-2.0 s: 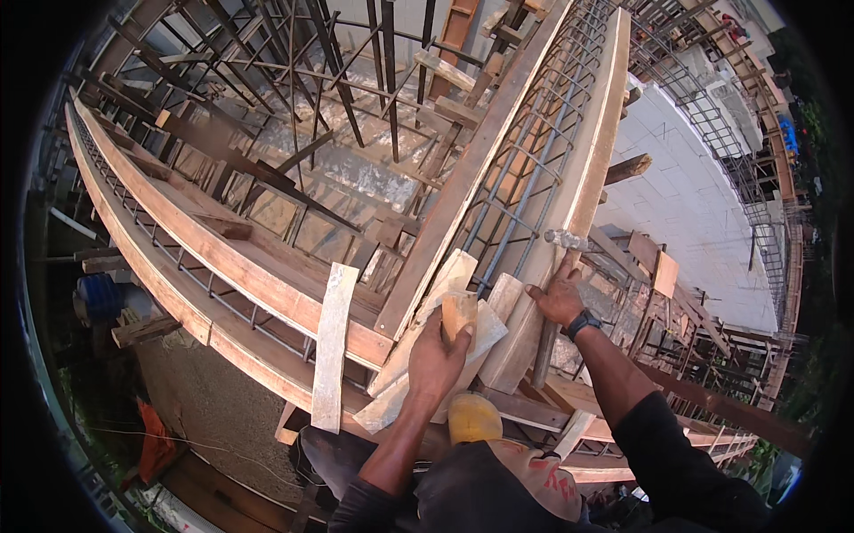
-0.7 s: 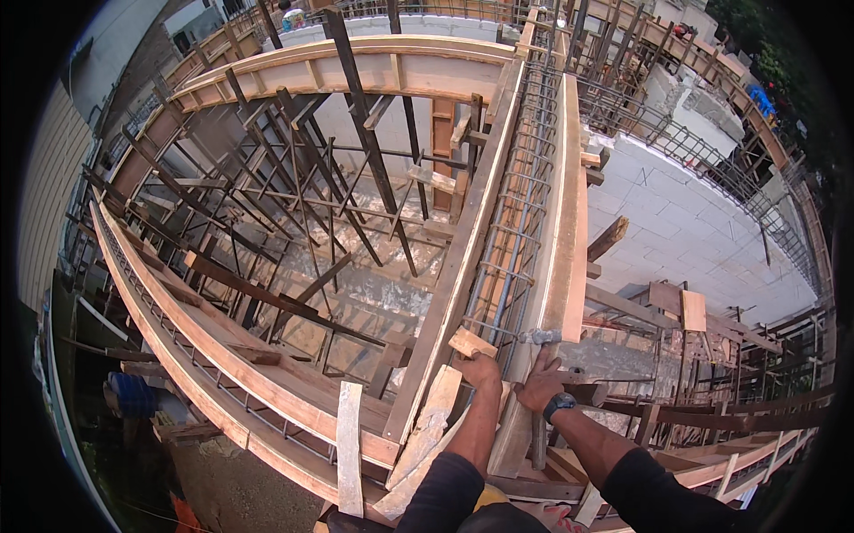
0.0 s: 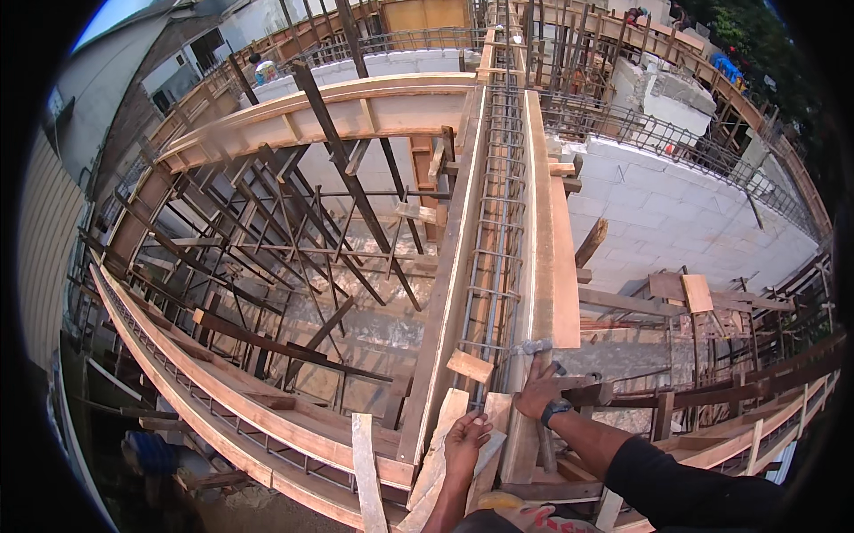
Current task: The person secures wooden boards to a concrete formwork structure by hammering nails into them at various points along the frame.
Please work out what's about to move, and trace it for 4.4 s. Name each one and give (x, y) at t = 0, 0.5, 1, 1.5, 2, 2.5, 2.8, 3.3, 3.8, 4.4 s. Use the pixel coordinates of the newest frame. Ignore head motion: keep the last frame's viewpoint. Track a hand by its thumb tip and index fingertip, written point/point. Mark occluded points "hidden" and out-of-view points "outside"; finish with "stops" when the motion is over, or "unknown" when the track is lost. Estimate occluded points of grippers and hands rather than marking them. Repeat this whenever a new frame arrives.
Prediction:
hammer with wooden handle: (540, 386) (542, 383) (545, 377) (549, 363) (550, 355) stops
short pale wooden board: (443, 490) (458, 475) (468, 468) (304, 451) (278, 436) (267, 458) (272, 451) (271, 452) (287, 438) (296, 436)
left hand: (479, 421)/(477, 412) (443, 519)/(415, 505) (456, 512)/(425, 493) (320, 501)/(282, 491) (291, 483)/(261, 477) (294, 491)/(309, 482) (319, 456)/(319, 449) (273, 438)/(297, 426) (290, 416)/(299, 404) (284, 481)/(258, 459)
right hand: (514, 396)/(543, 356) (520, 396)/(548, 354) (525, 382)/(550, 344) (532, 374)/(552, 336) stops

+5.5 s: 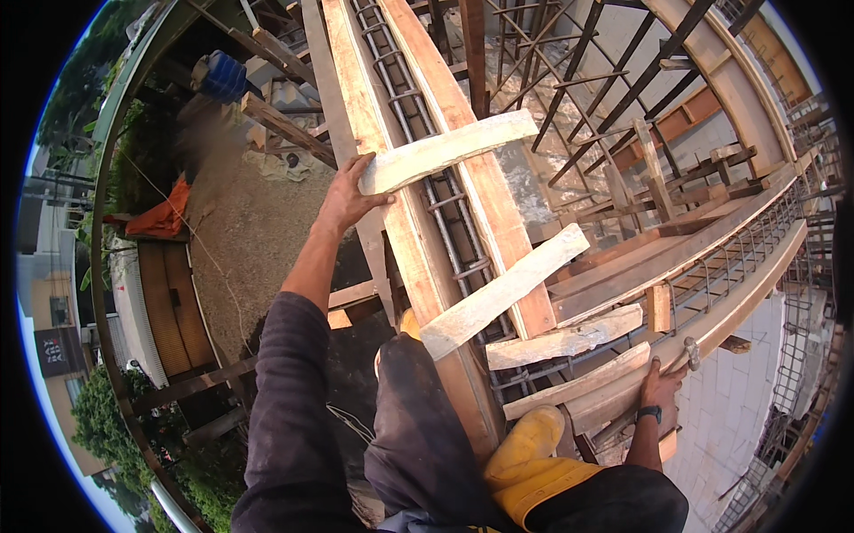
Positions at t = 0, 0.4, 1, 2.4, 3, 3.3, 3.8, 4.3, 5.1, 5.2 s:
short pale wooden board: (448, 149) (450, 152) (454, 173) (449, 151) stops
left hand: (393, 202)/(372, 155) (391, 202)/(368, 158) (394, 224)/(373, 179) (391, 200)/(369, 156) (358, 349)/(346, 328) (376, 499)/(373, 489) unknown

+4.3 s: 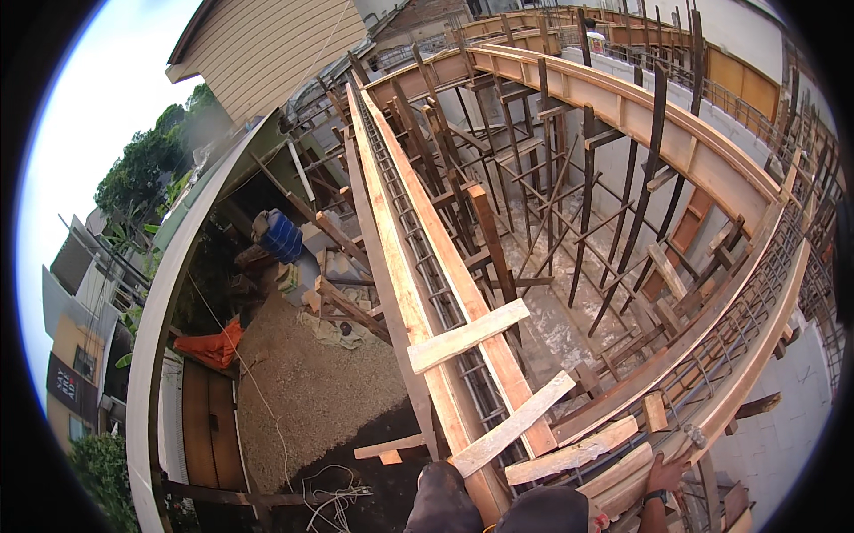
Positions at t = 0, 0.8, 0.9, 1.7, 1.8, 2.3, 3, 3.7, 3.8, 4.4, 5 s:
hammer with wooden handle: (679, 453) (678, 453) (679, 453) (678, 452) (689, 450) (694, 444) (691, 450) (707, 458) (699, 454) (504, 373) (435, 345)
right hand: (663, 459)/(696, 446) (662, 458)/(695, 446) (664, 458)/(697, 446) (659, 452)/(693, 441) (673, 448)/(707, 439) (671, 444)/(706, 434) (672, 447)/(706, 434) (696, 469)/(705, 471) (691, 464)/(693, 468) (508, 388)/(512, 389) (437, 354)/(449, 349)

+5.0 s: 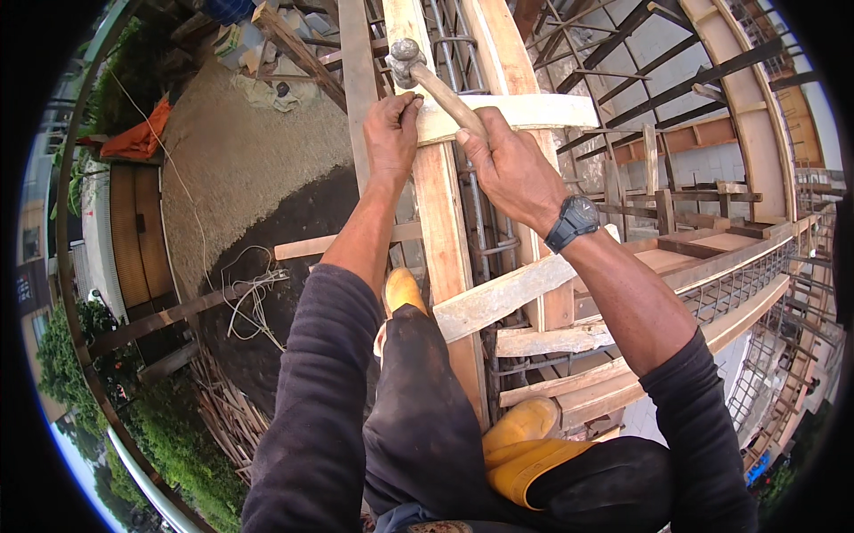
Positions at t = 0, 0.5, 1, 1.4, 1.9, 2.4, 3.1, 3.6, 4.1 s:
hammer with wooden handle: (460, 113) (470, 110) (487, 117) (478, 118) (466, 106) (457, 112) (466, 102) (463, 64) (469, 116)
left hand: (418, 103)/(411, 96) (407, 107)/(402, 96) (388, 90)/(397, 118) (393, 89)/(395, 116) (390, 91)/(389, 118) (390, 95)/(384, 114) (391, 91)/(386, 113) (385, 98)/(382, 122) (393, 95)/(390, 119)
right hand: (466, 132)/(479, 128) (476, 129)/(490, 137) (493, 140)/(505, 143) (482, 136)/(495, 140) (468, 132)/(487, 132) (462, 137)/(483, 146) (469, 111)/(485, 128) (466, 94)/(482, 107) (472, 124)/(492, 132)

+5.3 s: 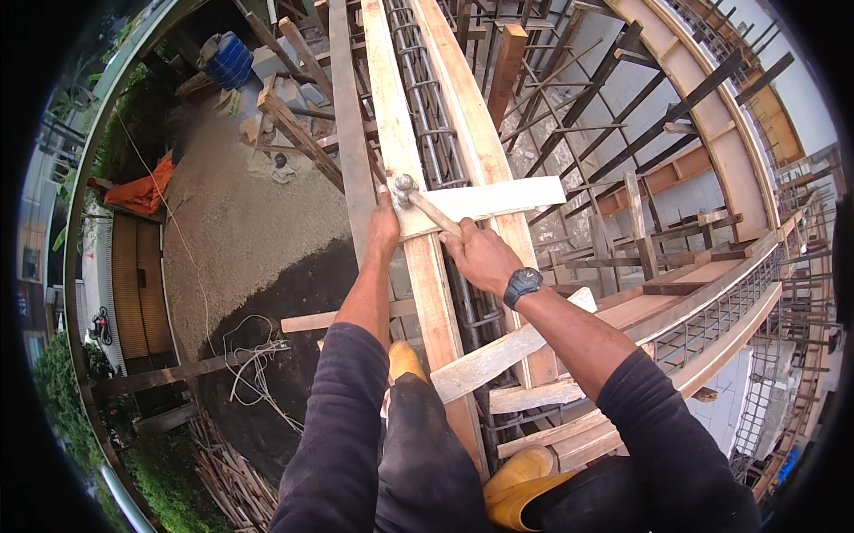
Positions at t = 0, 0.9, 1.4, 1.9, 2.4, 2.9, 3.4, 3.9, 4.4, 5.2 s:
hammer with wooden handle: (444, 223) (611, 355) (559, 337) (509, 292) (465, 253) (462, 256) (459, 251) (472, 226) (463, 249) (456, 252)
left hand: (382, 187)/(392, 211) outside (396, 256)/(394, 253) (408, 224)/(403, 221) (414, 227)/(409, 220) (412, 226)/(399, 218) (399, 211)/(407, 222) (394, 216)/(399, 227) (399, 209)/(406, 220) (391, 217)/(390, 230)
right hand: (447, 236)/(465, 238) (598, 413)/(600, 405) (560, 397)/(566, 388) (528, 359)/(534, 348) (491, 311)/(504, 307) (490, 303)/(509, 306) (490, 304)/(508, 303) (493, 303)/(503, 299) (492, 305)/(503, 303) (488, 296)/(502, 301)

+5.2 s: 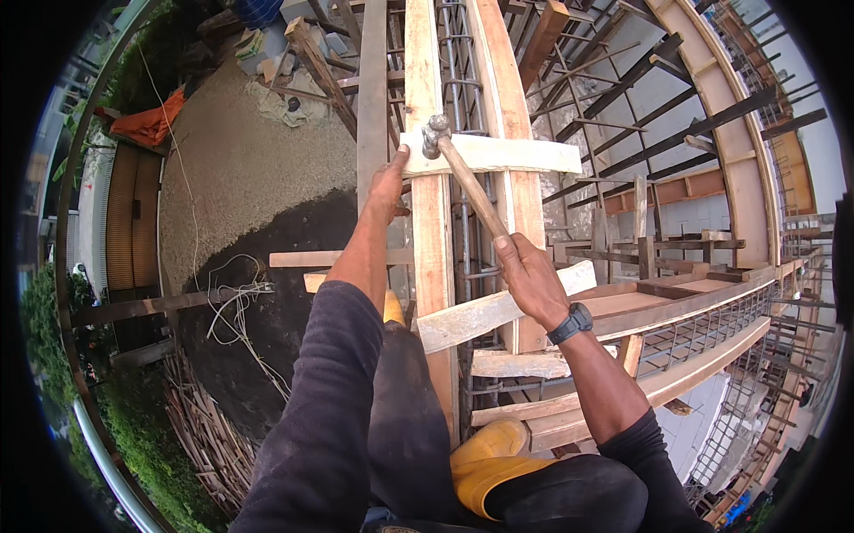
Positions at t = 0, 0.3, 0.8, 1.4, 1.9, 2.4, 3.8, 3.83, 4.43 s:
hammer with wooden handle: (471, 188) (471, 198) (607, 393) (610, 408) (621, 406) (629, 350) (649, 309) (651, 312) (649, 320)
small wooden block: (630, 353) (630, 353) (630, 353) (623, 354) (630, 360) (438, 296) (531, 77) (537, 85) (547, 93)
left hand: (406, 146)/(401, 163) (400, 140)/(380, 157) (474, 327)/(477, 281) (616, 380)/(633, 348) (628, 379)/(645, 341) (447, 308)/(422, 283) (551, 86)/(531, 71) (558, 91)/(542, 74) (552, 105)/(541, 84)
right hand: (496, 238)/(507, 250) (500, 235)/(509, 256) (587, 430)/(592, 429) (590, 423)/(587, 422) (599, 422)/(595, 422) (611, 386)/(616, 381) (615, 309)/(636, 335) (616, 314)/(638, 340) (614, 324)/(642, 345)

